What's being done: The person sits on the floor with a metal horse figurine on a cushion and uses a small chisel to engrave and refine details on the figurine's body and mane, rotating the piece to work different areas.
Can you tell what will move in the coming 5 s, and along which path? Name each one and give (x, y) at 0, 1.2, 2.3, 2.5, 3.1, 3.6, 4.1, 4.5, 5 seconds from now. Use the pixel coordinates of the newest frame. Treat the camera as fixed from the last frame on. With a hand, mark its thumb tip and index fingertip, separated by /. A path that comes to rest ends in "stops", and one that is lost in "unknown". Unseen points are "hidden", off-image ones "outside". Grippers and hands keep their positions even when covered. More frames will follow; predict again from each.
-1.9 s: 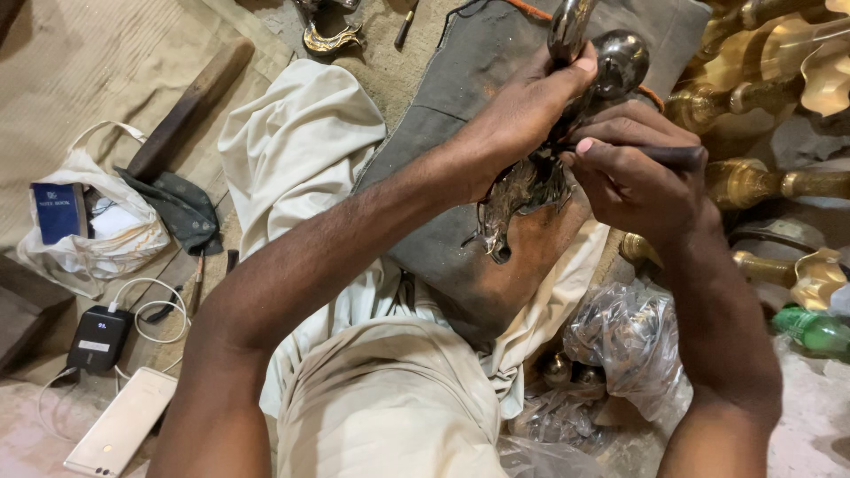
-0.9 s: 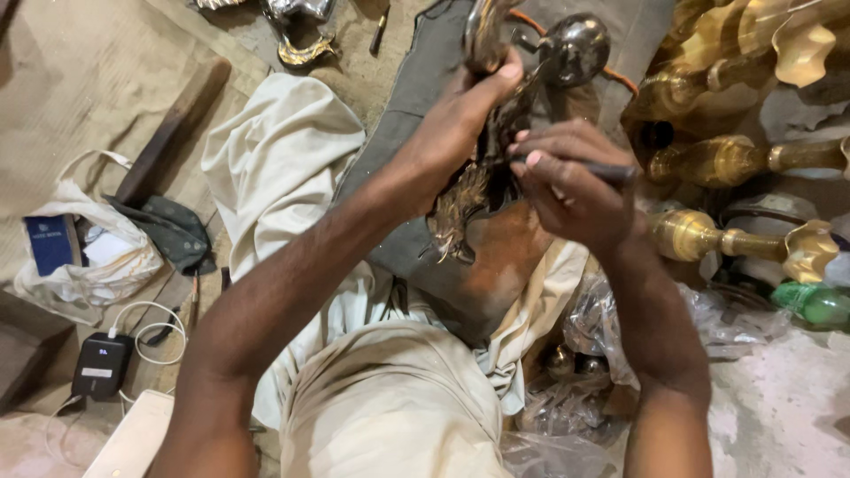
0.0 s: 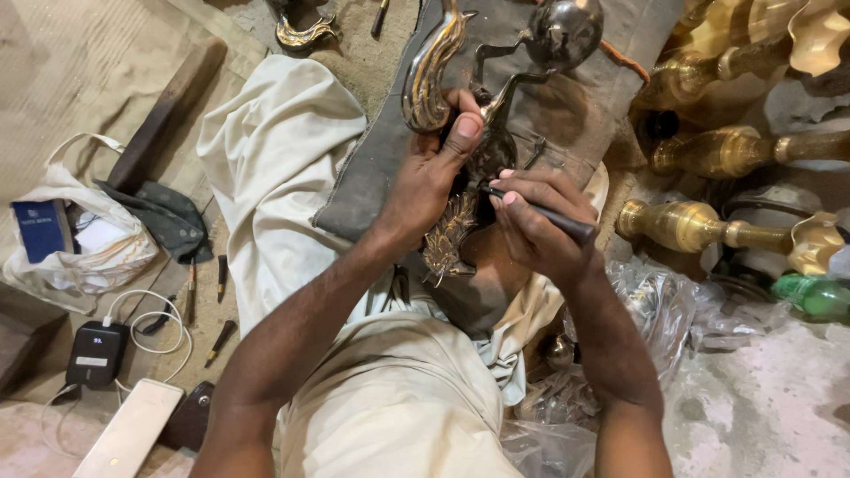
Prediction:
dark metal horse figurine with golden mane and tail: (486, 153) (477, 164) (477, 170) (475, 168) (475, 152) (474, 151) (475, 160) (488, 182) (488, 179)
small dark-handled chisel: (541, 212) (528, 237) (523, 250) (521, 249) (514, 220) (517, 222) (538, 231) (545, 282) (543, 271)
left hand: (472, 120)/(476, 129) (440, 154)/(441, 148) (432, 153)/(433, 147) (431, 149)/(434, 145) (436, 114)/(439, 115) (434, 119)/(437, 115) (427, 133)/(431, 129) (430, 183)/(429, 173) (428, 181)/(427, 169)
right hand: (494, 200)/(508, 197) (484, 218)/(495, 215) (482, 232)/(496, 231) (480, 234)/(497, 234) (491, 221)/(488, 211) (485, 217)/(492, 216) (500, 227)/(518, 223) (510, 263)/(533, 263) (508, 250)/(525, 249)

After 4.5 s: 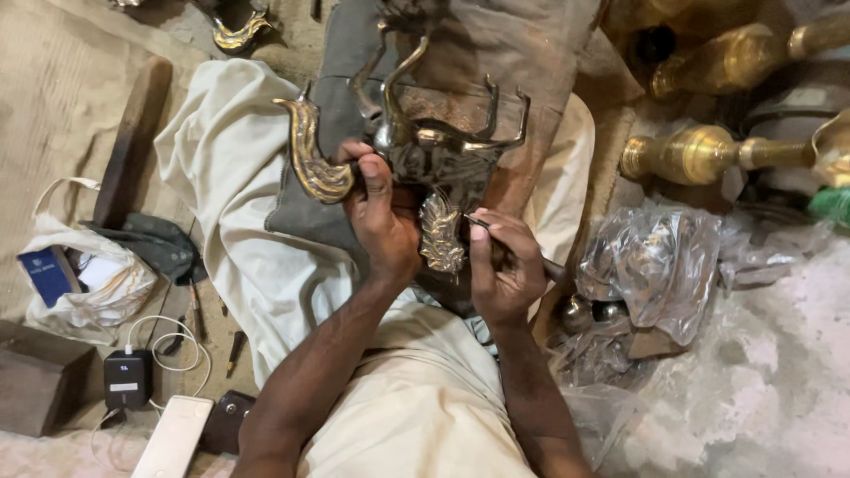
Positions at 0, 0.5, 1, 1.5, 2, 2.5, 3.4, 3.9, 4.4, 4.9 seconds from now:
dark metal horse figurine with golden mane and tail: (432, 149) (431, 145) (432, 147) (430, 147) (431, 145) (431, 143) (419, 79) (431, 76) (432, 109) (407, 108)
small dark-handled chisel: (515, 246) (512, 234) (511, 240) (509, 245) (509, 246) (510, 241) (604, 221) (608, 184) (552, 139) (547, 158)
left hand: (366, 162)/(367, 151) (363, 160)/(365, 147) (364, 162)/(364, 148) (362, 163)/(363, 148) (363, 157)/(361, 145) (362, 158)/(362, 145) (430, 19)/(434, 8) (479, 176)/(510, 168) (341, 129)/(282, 65) (266, 62)/(270, 29)
right hand: (476, 231)/(497, 227) (472, 218)/(487, 214) (473, 224)/(488, 224) (468, 231)/(481, 229) (463, 237)/(477, 234) (469, 238)/(482, 231) (574, 210)/(618, 209) (583, 163)/(624, 157) (517, 79)/(553, 117) (511, 131)/(552, 134)

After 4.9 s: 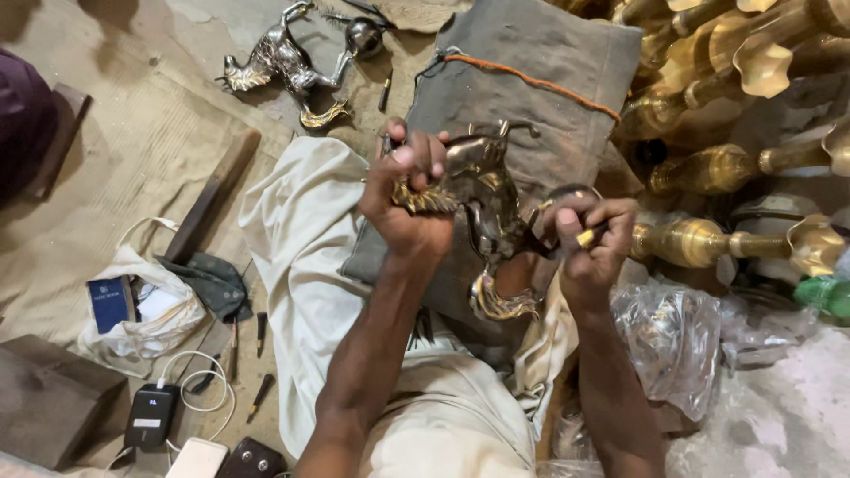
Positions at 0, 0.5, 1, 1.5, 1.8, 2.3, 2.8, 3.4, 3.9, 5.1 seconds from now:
dark metal horse figurine with golden mane and tail: (489, 193) (524, 194) (548, 190) (553, 192) (554, 188) (559, 188) (557, 182) (553, 132) (553, 105) (560, 105)
small dark-handled chisel: (590, 236) (569, 264) (611, 262) (609, 274) (611, 274) (619, 266) (602, 283) (618, 187) (627, 138) (622, 155)
left hand: (401, 155)/(401, 133) (487, 198)/(461, 163) (539, 189)/(507, 167) (540, 192)/(509, 168) (538, 188)/(512, 166) (543, 191)/(513, 163) (539, 186)/(512, 155) (510, 48)/(572, 17) (535, 10)/(605, 11) (546, 13)/(558, 40)
right hand: (561, 214)/(593, 219) (547, 258)/(579, 255) (569, 242)/(602, 245) (562, 245)/(587, 252) (563, 248)/(592, 254) (573, 245)/(604, 249) (556, 251)/(578, 258) (564, 164)/(603, 167) (579, 105)/(591, 115) (567, 118)/(587, 128)

